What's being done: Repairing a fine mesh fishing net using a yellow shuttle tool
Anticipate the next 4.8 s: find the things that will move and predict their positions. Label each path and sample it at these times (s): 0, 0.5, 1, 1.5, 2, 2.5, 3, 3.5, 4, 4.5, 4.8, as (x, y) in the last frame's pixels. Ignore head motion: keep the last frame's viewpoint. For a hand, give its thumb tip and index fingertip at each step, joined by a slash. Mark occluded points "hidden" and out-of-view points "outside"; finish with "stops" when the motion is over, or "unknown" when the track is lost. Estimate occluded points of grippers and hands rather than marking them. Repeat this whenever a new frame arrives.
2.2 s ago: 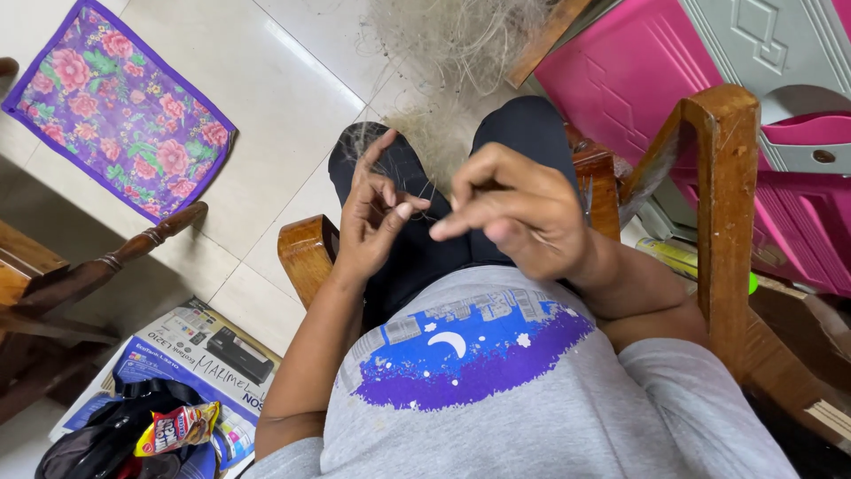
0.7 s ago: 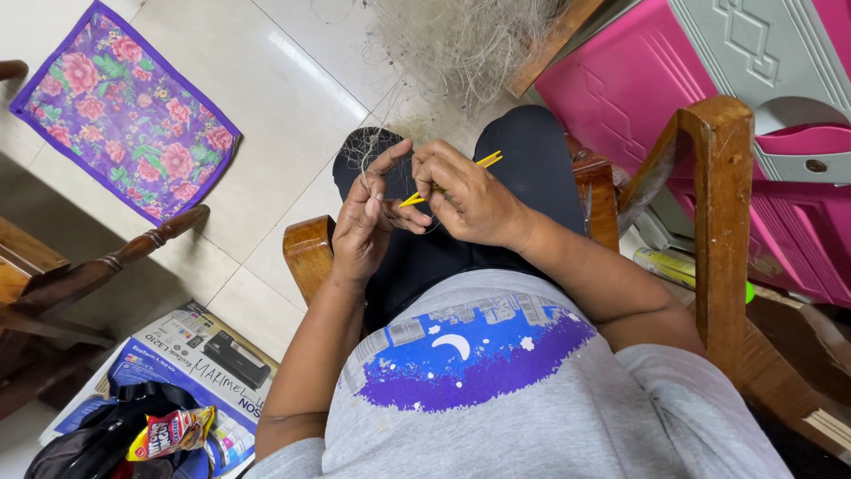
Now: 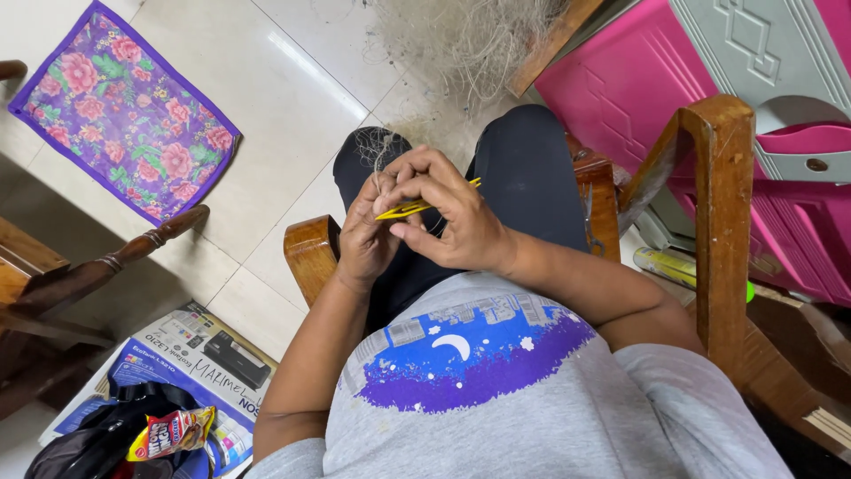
yellow netting shuttle: (425, 202) (401, 242) (519, 219) (529, 238) (459, 271) (404, 211) (409, 208) (412, 201) (528, 178) (546, 185) (526, 194)
left hand: (380, 196)/(383, 197) (385, 185)/(387, 192) (371, 185)/(375, 190) (366, 182)/(373, 188) (395, 237)/(363, 206) (421, 262)/(386, 211) (316, 206)/(373, 209) (327, 221)/(394, 205) (388, 212)/(364, 206) (377, 191)/(355, 208) (391, 186)/(377, 198)
right hand: (389, 225)/(384, 199) (399, 291)/(403, 284) (461, 227)/(455, 211) (469, 273)/(472, 278) (451, 261)/(416, 290) (403, 205)/(405, 200) (407, 209)/(418, 206) (404, 202)/(401, 187) (528, 187)/(533, 172) (520, 190)/(515, 183) (505, 197)/(505, 196)

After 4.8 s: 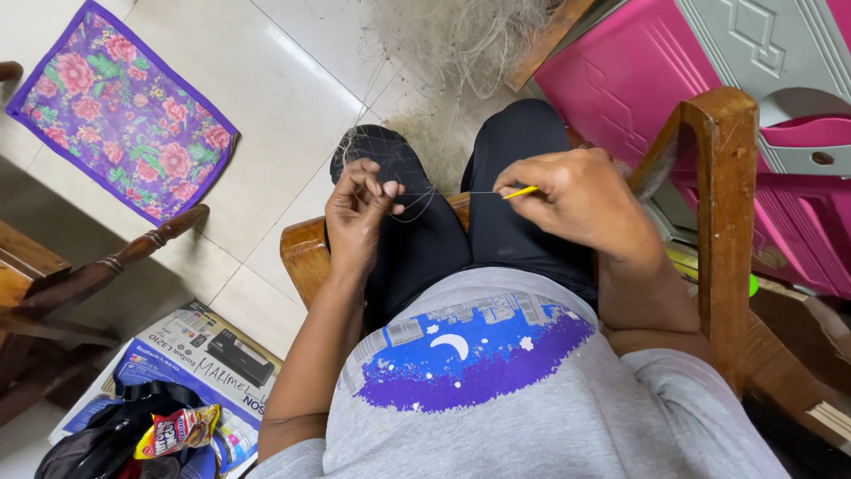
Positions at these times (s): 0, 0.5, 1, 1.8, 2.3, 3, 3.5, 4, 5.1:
yellow netting shuttle: (527, 190) (514, 193) (520, 190) (528, 186) (534, 179) (531, 185) (438, 272) (439, 204) (435, 211)
left hand: (390, 183)/(375, 196) (390, 178)/(383, 180) (399, 183)/(410, 182) (394, 176)/(423, 197) (360, 172)/(423, 219) (387, 194)/(385, 196) (414, 201)/(384, 200) (413, 196)/(381, 204) (403, 198)/(372, 210)
right hand: (505, 193)/(505, 192) (490, 193)/(492, 193) (498, 185)/(495, 186) (502, 179)/(496, 180) (508, 171)/(501, 172) (510, 191)/(505, 187) (433, 279)/(398, 263) (445, 210)/(450, 200) (436, 217)/(455, 209)

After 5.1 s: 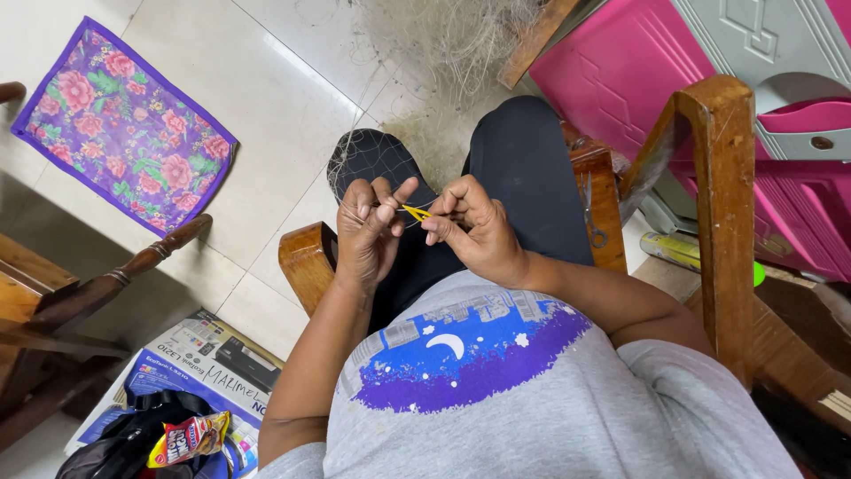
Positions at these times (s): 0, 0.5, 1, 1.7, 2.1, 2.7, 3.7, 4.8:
yellow netting shuttle: (424, 214) (437, 205) (511, 246) (473, 225) (480, 210) (478, 213) (432, 205) (411, 249)
left hand: (392, 203)/(362, 216) (413, 207)/(389, 212) (385, 204)/(364, 205) (370, 205)/(344, 202) (370, 211)/(344, 205) (364, 208)/(351, 204) (386, 197)/(367, 201) (392, 202)/(376, 204)
right hand: (425, 221)/(444, 211) (418, 204)/(412, 191) (538, 253)/(536, 249) (466, 225)/(460, 224) (475, 212)/(467, 215) (455, 219)/(443, 222) (421, 203)/(419, 197) (410, 251)/(406, 232)

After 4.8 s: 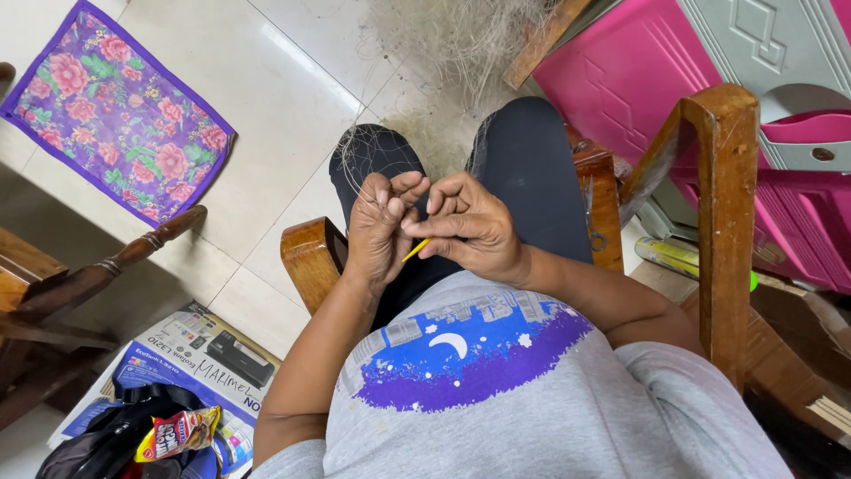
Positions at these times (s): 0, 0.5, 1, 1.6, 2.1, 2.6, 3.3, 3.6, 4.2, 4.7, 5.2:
yellow netting shuttle: (420, 246) (488, 307) (471, 222) (504, 223) (504, 223) (483, 218) (482, 199) (451, 194) (437, 188) (414, 188) (409, 203)
left hand: (400, 199)/(383, 200) (405, 197)/(378, 202) (379, 199)/(365, 193) (365, 192)/(348, 187) (371, 190)/(347, 192) (378, 198)/(349, 189) (387, 201)/(356, 190) (417, 208)/(386, 199) (380, 187)/(373, 193) stops
right hand: (419, 249)/(416, 229) (487, 298)/(478, 297) (459, 212)/(447, 209) (458, 222)/(455, 226) (459, 224)/(454, 230) (465, 214)/(457, 217) (463, 201)/(455, 204) (419, 210)/(412, 211) (452, 178)/(407, 154) (413, 187)/(423, 184) (406, 194)/(410, 185)

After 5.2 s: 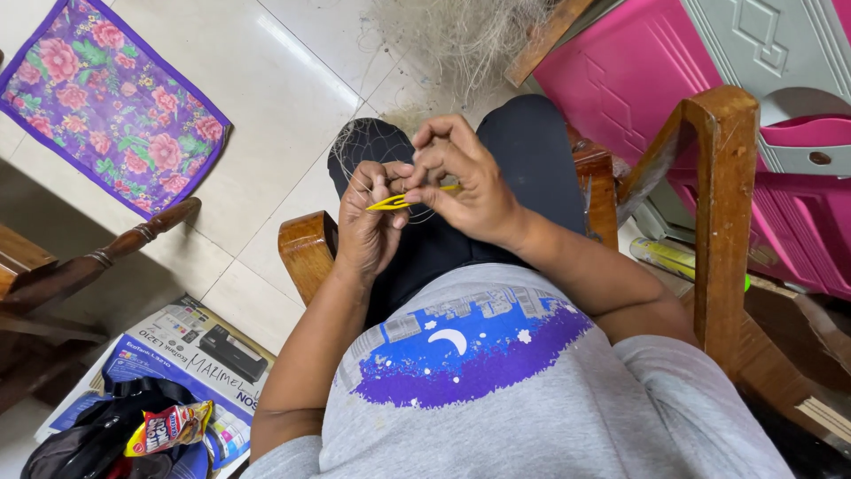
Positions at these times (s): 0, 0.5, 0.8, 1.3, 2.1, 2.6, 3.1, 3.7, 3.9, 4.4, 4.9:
yellow netting shuttle: (412, 198) (418, 235) (451, 160) (509, 189) (450, 194) (420, 199) (413, 215) (446, 225) (524, 200) (492, 185) (464, 217)
left hand: (382, 184)/(379, 184) (399, 177)/(387, 179) (391, 175)/(380, 178) (375, 183)/(366, 186) (382, 202)/(360, 190) (388, 202)/(378, 197) (365, 212)/(386, 196) (394, 192)/(372, 183) (390, 203)/(362, 184) (401, 207)/(382, 190) (393, 180)/(406, 183)
right hand: (409, 190)/(413, 181) (418, 244)/(419, 240) (441, 167)/(426, 152) (466, 211)/(476, 208) (435, 165)/(422, 161) (428, 169)/(434, 182) (421, 221)/(407, 190) (475, 264)/(467, 255) (530, 199)/(520, 188) (452, 184)/(450, 184) (426, 202)/(424, 183)

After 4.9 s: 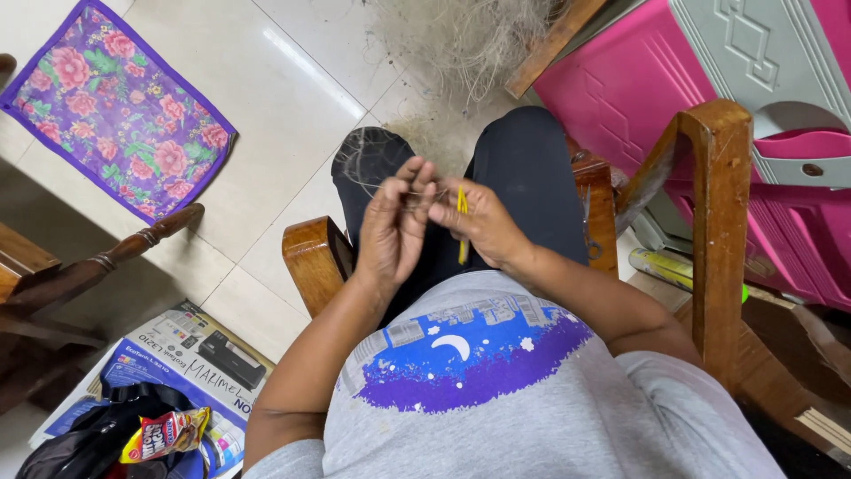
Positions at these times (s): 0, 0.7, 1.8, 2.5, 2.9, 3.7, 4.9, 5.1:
yellow netting shuttle: (463, 224) (513, 193) (510, 191) (503, 194) (495, 208) (483, 201) (476, 185) (477, 184)
fine mesh fishing net: (441, 73) (463, 78) (462, 88) (462, 93) (463, 108) stops
left hand: (394, 186)/(407, 190) (376, 184)/(376, 165) (399, 211)/(399, 208) (398, 211)/(396, 204) (417, 248)/(421, 233) (377, 212)/(391, 223) (401, 231)/(405, 235) (393, 229)/(400, 234)
right hand: (426, 209)/(424, 190) (517, 148)/(512, 148) (503, 147)/(509, 153) (479, 169)/(488, 170) (475, 199)/(468, 175) (471, 169)/(465, 166) (468, 140)/(462, 143) (470, 141)/(463, 144)

